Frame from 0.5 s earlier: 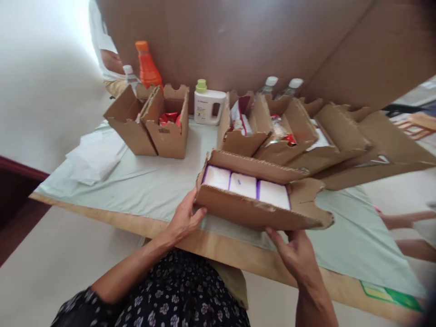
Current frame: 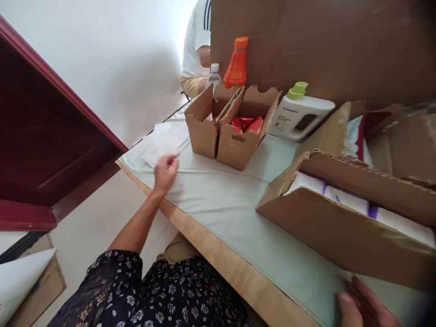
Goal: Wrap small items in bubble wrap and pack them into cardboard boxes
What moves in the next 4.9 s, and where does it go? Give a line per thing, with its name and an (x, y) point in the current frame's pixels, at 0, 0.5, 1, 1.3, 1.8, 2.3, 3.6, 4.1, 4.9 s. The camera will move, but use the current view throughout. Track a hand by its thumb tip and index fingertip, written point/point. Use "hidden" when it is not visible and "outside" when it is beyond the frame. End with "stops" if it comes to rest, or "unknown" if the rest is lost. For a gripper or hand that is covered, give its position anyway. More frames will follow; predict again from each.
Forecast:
bubble wrap sheet: (163, 148) (190, 163) (252, 255) (253, 256) (267, 261) (261, 254) (220, 230) (241, 240) (238, 237)
left hand: (180, 163)/(181, 159) (191, 178)/(192, 180) (241, 294)/(239, 290) (218, 229)/(220, 221) (237, 240)/(250, 224) (234, 244)/(244, 223) (193, 213)/(195, 202) (223, 220)/(225, 202) (227, 246)/(236, 226)

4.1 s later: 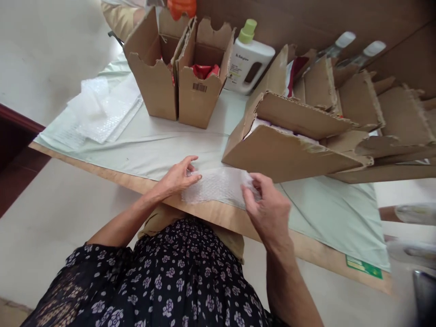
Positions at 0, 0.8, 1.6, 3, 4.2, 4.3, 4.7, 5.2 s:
cardboard box of white and purple packs: (286, 144) (286, 144) (286, 144) (286, 144) (291, 144) (240, 129) (243, 125) (221, 144)
bubble wrap sheet: (218, 185) (213, 185) (233, 193) (296, 141) (280, 136) (235, 119) (233, 124) (221, 143)
left hand: (200, 175)/(198, 160) (207, 195)/(211, 178) (210, 173)/(210, 153) (297, 117)/(291, 122) (259, 147)/(233, 96) (233, 134)/(206, 91) (230, 145)/(192, 92) (223, 200)/(198, 162)
right hand: (242, 185)/(243, 176) (221, 196)/(220, 179) (302, 207)/(300, 203) unknown

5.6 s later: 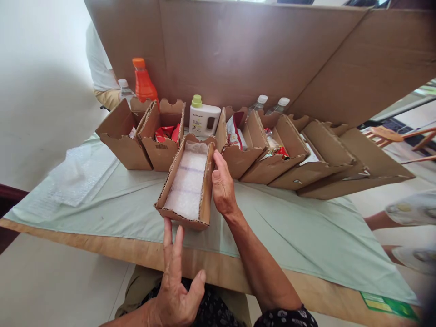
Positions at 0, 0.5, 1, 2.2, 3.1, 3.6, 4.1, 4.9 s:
cardboard box of white and purple packs: (188, 182) (206, 142) (204, 127) stops
cardboard box of red snack bags: (162, 134) (162, 134) (162, 134) (223, 200) (224, 181) stops
bubble wrap sheet: (189, 180) (207, 132) (205, 124) stops
bubble wrap sheet: hidden hidden hidden hidden (85, 169) (87, 168) (95, 198) (207, 236)
left hand: (195, 265)/(179, 229) (218, 190)/(207, 164) (174, 237)/(182, 230) (184, 217)/(182, 203) (83, 181)/(88, 179) (86, 188)/(88, 185) (113, 197)/(112, 204) (182, 236)/(189, 229)
right hand: (214, 171)/(211, 150) (220, 182)/(218, 179) (185, 168)/(183, 148) (240, 224)/(243, 221) (239, 224)/(238, 220) (240, 225)/(238, 220) (226, 234)/(225, 224) (266, 235)/(272, 220)

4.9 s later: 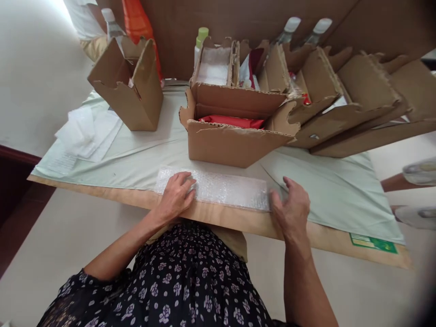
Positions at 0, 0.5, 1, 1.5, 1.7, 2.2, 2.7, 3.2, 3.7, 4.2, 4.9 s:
bubble wrap sheet: (215, 189) (212, 189) (210, 187) (203, 202) (187, 210) (206, 193) (209, 187) (207, 192) (206, 193) (205, 188) (203, 189)
left hand: (191, 188)/(198, 183) (175, 186)/(176, 171) (166, 176)/(167, 168) (162, 193)/(163, 182) (161, 214)/(167, 203) (184, 210)/(190, 207) (186, 188)/(189, 186) (188, 206)/(195, 200) (192, 203)/(198, 197) (196, 195)/(199, 188) (203, 194)/(204, 188)
right hand: (273, 188)/(282, 176) (259, 197)/(262, 185) (289, 202)/(283, 197) (261, 191)/(257, 189) (223, 171)/(218, 171) (207, 219)/(206, 202) (188, 226)/(190, 210) (211, 215)/(209, 205) (211, 211)/(209, 199) (213, 200)/(211, 189) (210, 199)/(207, 193)

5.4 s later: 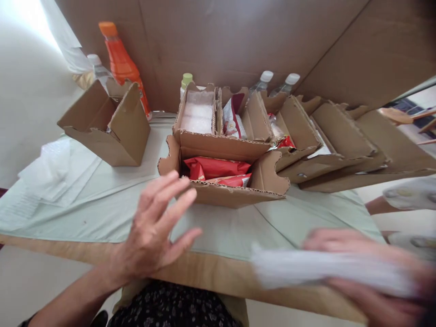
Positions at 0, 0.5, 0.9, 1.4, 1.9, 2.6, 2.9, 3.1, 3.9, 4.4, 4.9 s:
cardboard box of red snack bags: (221, 173) (221, 191) (220, 183) (220, 173) (387, 186) (205, 193) (127, 198) (117, 191) (150, 128) (147, 125) (147, 125)
cardboard box of red patterned packets: (109, 124) (109, 124) (109, 124) (109, 124) (109, 124) (109, 124) (109, 124) (109, 124) (109, 124) (109, 124) (101, 132)
bubble wrap sheet: (196, 203) (209, 157) (190, 174) (186, 178) (245, 198) (154, 209) (115, 226) (125, 216) hidden hidden hidden
left hand: (197, 227)/(202, 196) (177, 201)/(190, 195) (179, 195)/(191, 192) (175, 201)/(151, 166) (235, 257)/(207, 182) (160, 248)/(142, 211) (138, 261)/(114, 236) (149, 260)/(112, 235) (178, 177)/(157, 154) (133, 218)/(135, 206) (105, 228)/(91, 214)

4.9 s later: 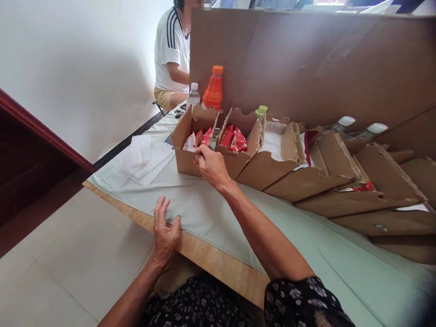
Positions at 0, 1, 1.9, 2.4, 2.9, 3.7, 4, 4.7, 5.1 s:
cardboard box of red patterned packets: (196, 141) (291, 206) (296, 206) stops
bubble wrap sheet: hidden hidden hidden (219, 221) (260, 260) (263, 259) (262, 256) (259, 267) (244, 281)
left hand: (175, 216)/(170, 201) (234, 215)/(227, 191) unknown
right hand: (198, 156)/(191, 155) (298, 241)/(300, 231) (289, 249)/(289, 238) (270, 270)/(259, 248) (273, 274)/(271, 282) (310, 278)/(313, 266) (263, 265)/(255, 247) (295, 280)/(292, 276) outside/(256, 287)

